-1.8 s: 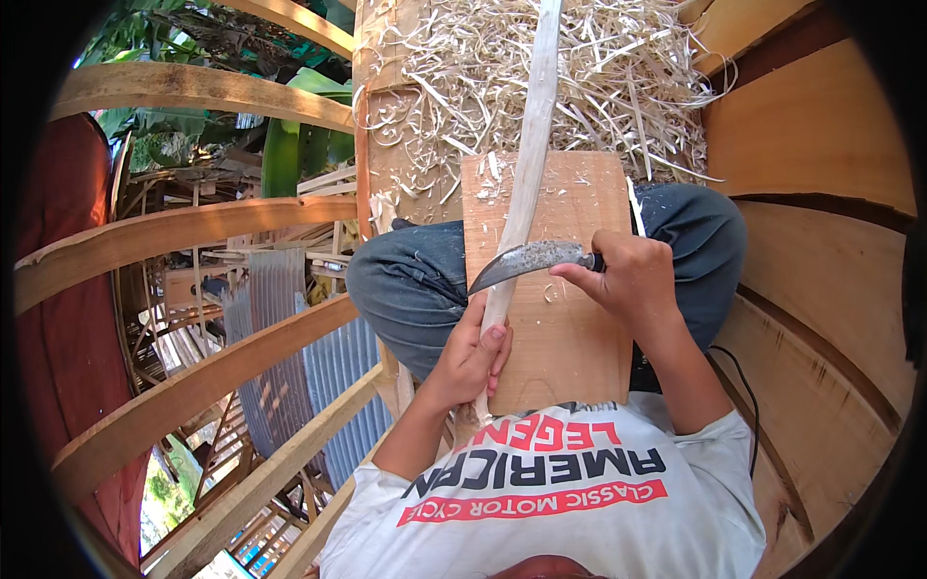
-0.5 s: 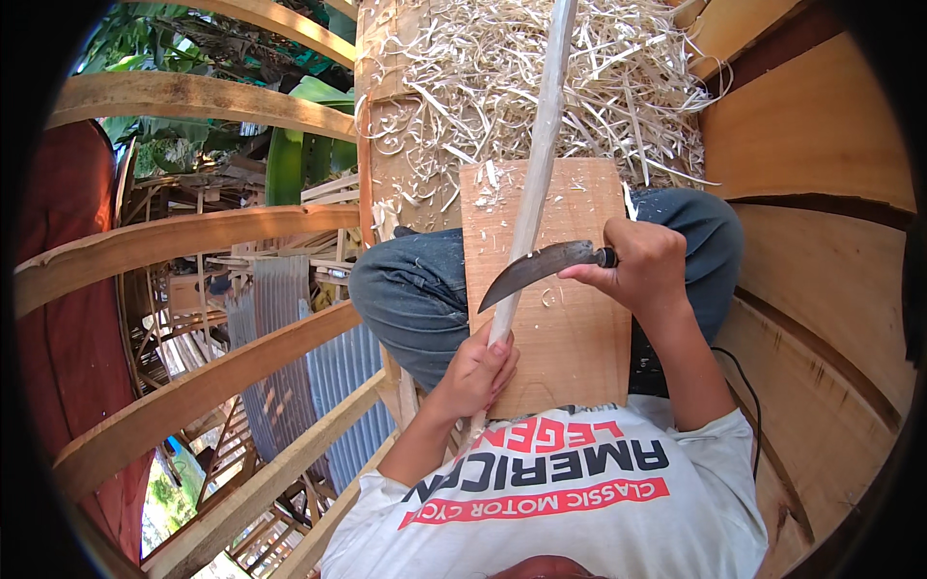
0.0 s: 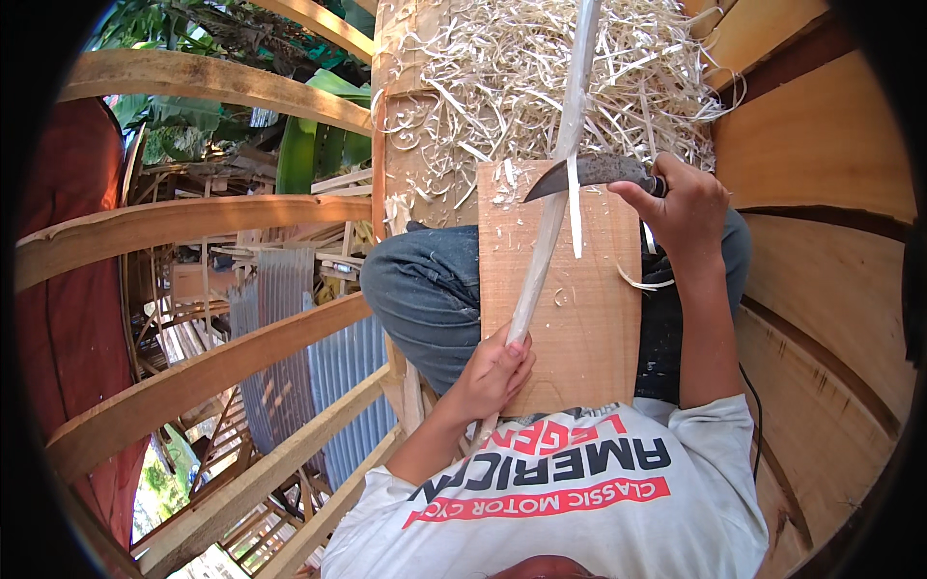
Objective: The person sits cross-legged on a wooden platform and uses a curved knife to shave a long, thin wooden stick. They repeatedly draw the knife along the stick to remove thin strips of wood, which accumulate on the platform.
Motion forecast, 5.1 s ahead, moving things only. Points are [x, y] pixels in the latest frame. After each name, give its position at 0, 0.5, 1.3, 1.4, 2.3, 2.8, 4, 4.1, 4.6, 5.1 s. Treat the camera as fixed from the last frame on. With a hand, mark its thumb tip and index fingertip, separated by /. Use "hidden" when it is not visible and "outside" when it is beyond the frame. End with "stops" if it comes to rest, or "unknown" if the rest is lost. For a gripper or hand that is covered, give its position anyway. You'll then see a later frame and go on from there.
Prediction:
curved knife with dark handle: [603, 169] [607, 169] [556, 222] [578, 153] [534, 201] [546, 201] [554, 176] [557, 192] [560, 190] [562, 162]
long pale wooden stick: [555, 207] [513, 194] [524, 201] [540, 203] [528, 186] [539, 177] [535, 165] [539, 164] [544, 165] [546, 168]
left hand: [516, 342]/[520, 361] [491, 330]/[494, 354] [509, 328]/[509, 348] [515, 325]/[512, 347] [514, 318]/[513, 339] [520, 315]/[517, 334] [542, 323]/[521, 324] [543, 321]/[521, 326] [547, 316]/[527, 325] [550, 316]/[529, 325]
right hand: [601, 189]/[668, 197] [621, 186]/[650, 199] [556, 239]/[618, 233] [568, 185]/[631, 194] [555, 197]/[597, 194] [573, 178]/[606, 176] [608, 202]/[594, 204] [610, 209]/[596, 212] [613, 211]/[596, 212] [615, 194]/[598, 194]

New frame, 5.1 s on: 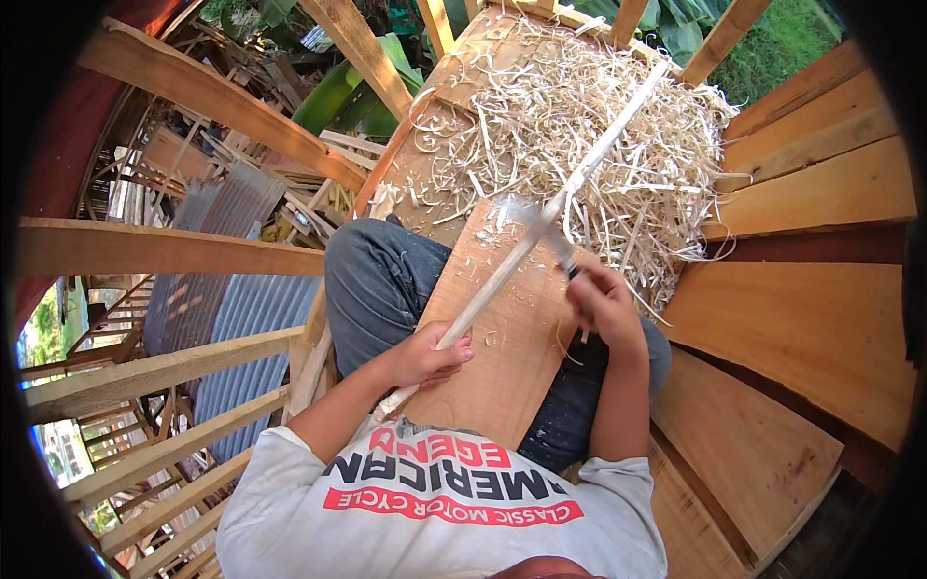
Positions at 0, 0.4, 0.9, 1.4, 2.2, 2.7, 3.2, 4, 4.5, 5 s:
curved knife with dark handle: [547, 234] [543, 237] [529, 258] [643, 212] [557, 251] [607, 218] [598, 270] [568, 257] [582, 231] [506, 284]
long pale wooden stick: [533, 233] [534, 234] [533, 231] [537, 234] [540, 236] [539, 246] [538, 251] [526, 260] [524, 247] [494, 246]
left hand: [475, 353]/[454, 352] [478, 349]/[457, 350] [478, 348]/[458, 348] [475, 343]/[459, 351] [467, 334]/[463, 341] [471, 337]/[467, 342] [468, 333]/[464, 344] [464, 331]/[463, 338] [456, 320]/[456, 343] [446, 310]/[449, 333]
right hand: [576, 282]/[563, 274] [577, 274]/[563, 265] [580, 271]/[567, 259] [622, 248]/[613, 246] [562, 269]/[589, 296] [618, 229]/[646, 264] [597, 289]/[621, 319] [560, 271]/[600, 294] [577, 255]/[604, 284] [506, 301]/[556, 314]

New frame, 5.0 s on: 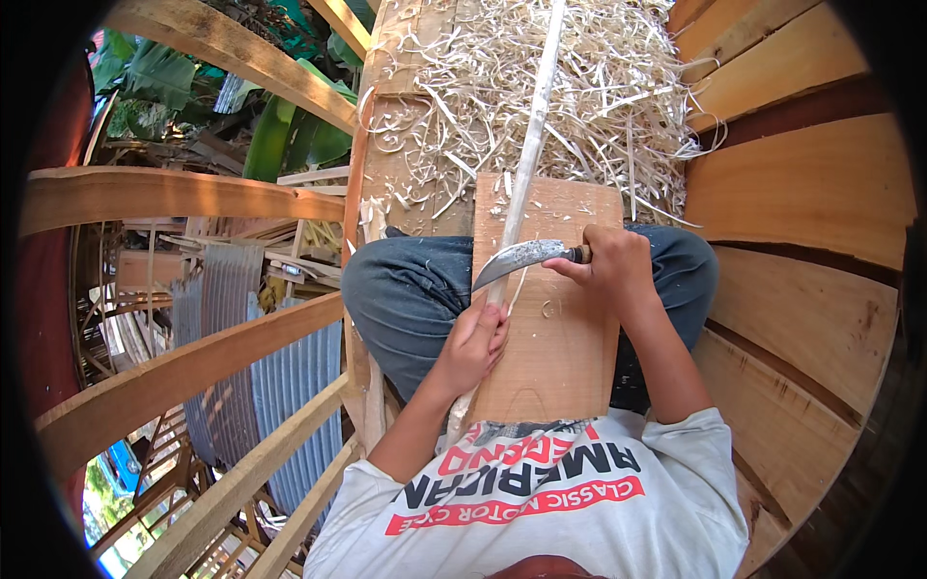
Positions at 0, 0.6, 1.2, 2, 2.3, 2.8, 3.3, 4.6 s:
curved knife with dark handle: [539, 250] [574, 150] [619, 115] [569, 157] [622, 136] [540, 235] [547, 219] [600, 223]
long pale wooden stick: [514, 217] [533, 214] [545, 208] [530, 209] [536, 204] [538, 209] [542, 209] [570, 227]
left hand: [495, 302]/[506, 323] [507, 304]/[517, 324] [504, 310]/[512, 333] [499, 304]/[509, 327] [503, 305]/[510, 329] [508, 311]/[514, 328] [505, 317]/[511, 336] [529, 331]/[526, 333]
right hand: [547, 267]/[598, 260] [580, 169]/[628, 189] [599, 160]/[626, 190] [577, 198]/[595, 200] [602, 186]/[613, 194] [578, 225]/[594, 221] [583, 226]/[597, 219] [624, 223]/[632, 223]

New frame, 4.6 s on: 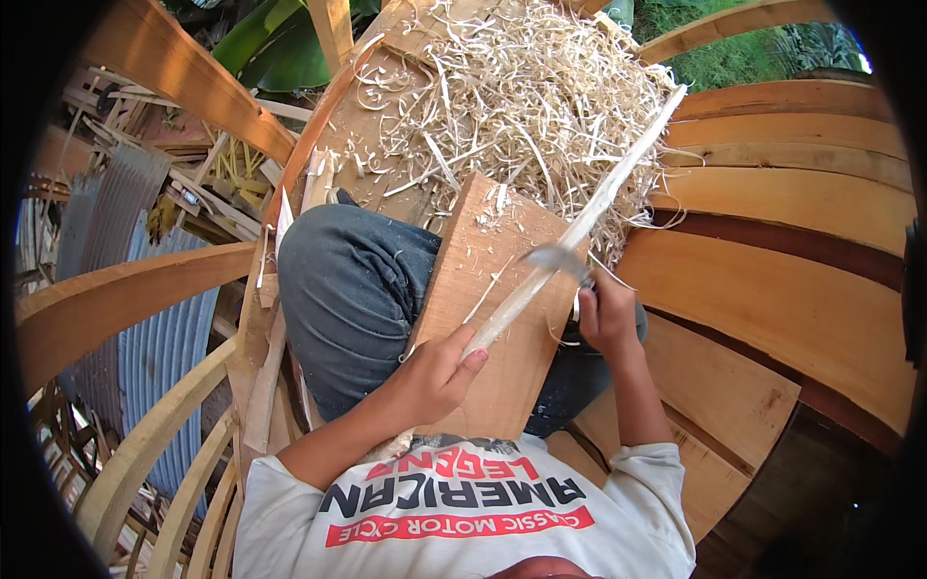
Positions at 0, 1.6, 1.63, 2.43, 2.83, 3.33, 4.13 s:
curved knife with dark handle: [566, 262] [631, 181] [646, 179] [613, 188] [634, 190] [630, 191] [512, 289]
long pale wooden stick: [552, 261] [536, 228] [539, 229] [548, 237] [558, 260] [560, 263] [520, 227]
left hand: [483, 351]/[473, 350] [472, 319]/[468, 347] [471, 318]/[467, 347] [529, 277]/[528, 299] [540, 284]/[529, 253] [454, 395]/[438, 361] [455, 369]/[435, 340]
right hand: [592, 271]/[595, 272] [621, 211]/[615, 223] [629, 208]/[620, 221] [594, 221]/[584, 221] [591, 225]/[589, 234] [591, 215]/[584, 226] [526, 310]/[557, 313]

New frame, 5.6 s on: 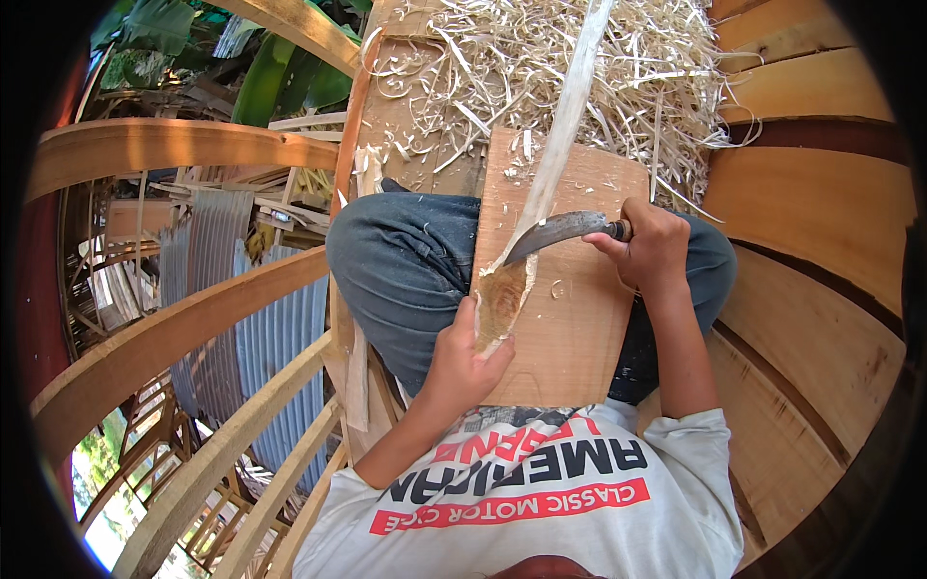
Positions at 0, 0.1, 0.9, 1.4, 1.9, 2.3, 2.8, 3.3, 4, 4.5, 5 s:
curved knife with dark handle: [572, 224] [572, 221] [576, 231] [574, 200] [689, 129] [573, 241] [696, 110] [557, 247] [714, 94] [574, 223] [636, 95]
long pale wooden stick: [542, 193] [539, 192] [545, 198] [536, 193] [557, 194] [555, 195] [574, 216] [539, 203] [567, 207] [553, 197] [561, 202]
left hand: [509, 336]/[494, 304] [509, 336]/[492, 305] [508, 341]/[495, 297] [505, 343]/[496, 300] [513, 348]/[497, 321] [518, 344]/[498, 315] [522, 353]/[496, 322] [514, 340]/[493, 308] [519, 347]/[495, 315] [522, 339]/[497, 310] [527, 340]/[497, 315]
right hand: [579, 238]/[635, 234] [579, 233]/[635, 231] [596, 244]/[636, 251] [581, 217]/[636, 221] [688, 156]/[702, 199] [582, 261]/[631, 268] [678, 132]/[692, 175] [569, 266]/[621, 264] [710, 121]/[709, 168] [588, 241]/[636, 250] [647, 117]/[685, 151]

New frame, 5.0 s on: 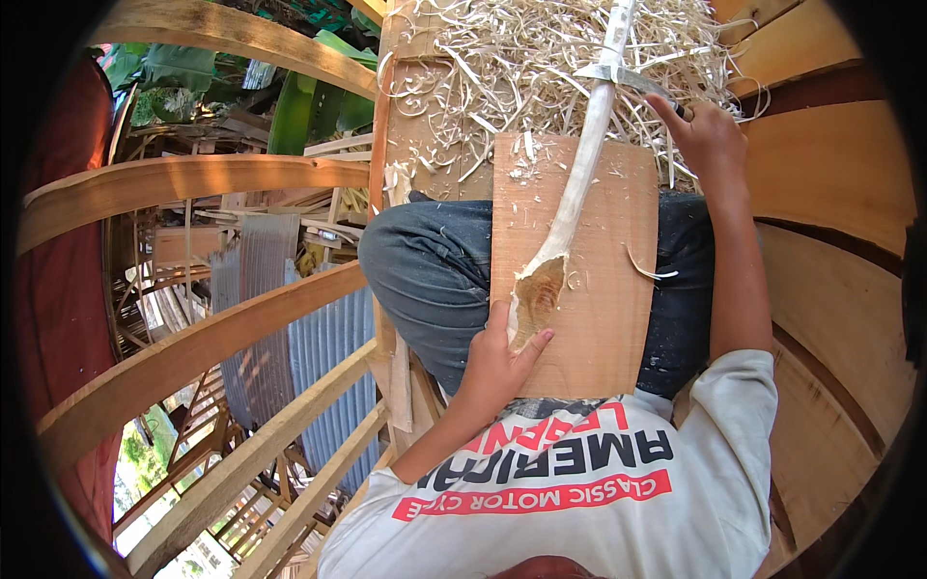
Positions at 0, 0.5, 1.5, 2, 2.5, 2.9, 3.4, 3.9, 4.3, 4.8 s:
curved knife with dark handle: [637, 83] [699, 114] [585, 243] [659, 116] [571, 254] [609, 201] [738, 63] [610, 184] [770, 46] [599, 206]
long pale wooden stick: [574, 195] [578, 187] [568, 196] [596, 216] [556, 194] [573, 202] [595, 207] [580, 199] [608, 208] [567, 188]
left hand: [550, 331]/[521, 308] [550, 330]/[522, 306] [531, 348]/[529, 318] [544, 362]/[541, 330] [523, 339]/[524, 315] [537, 352]/[533, 316] [539, 365]/[540, 333] [532, 359]/[538, 329] [539, 375]/[546, 348] [520, 356]/[539, 329]
right hand: [649, 102]/[697, 132] [705, 137]/[727, 181] [597, 260]/[650, 266] [673, 149]/[717, 179] [590, 270]/[649, 269] [617, 223]/[681, 216] [740, 94]/[756, 151] [610, 214]/[668, 222] [764, 78]/[774, 135] [606, 225]/[671, 216]

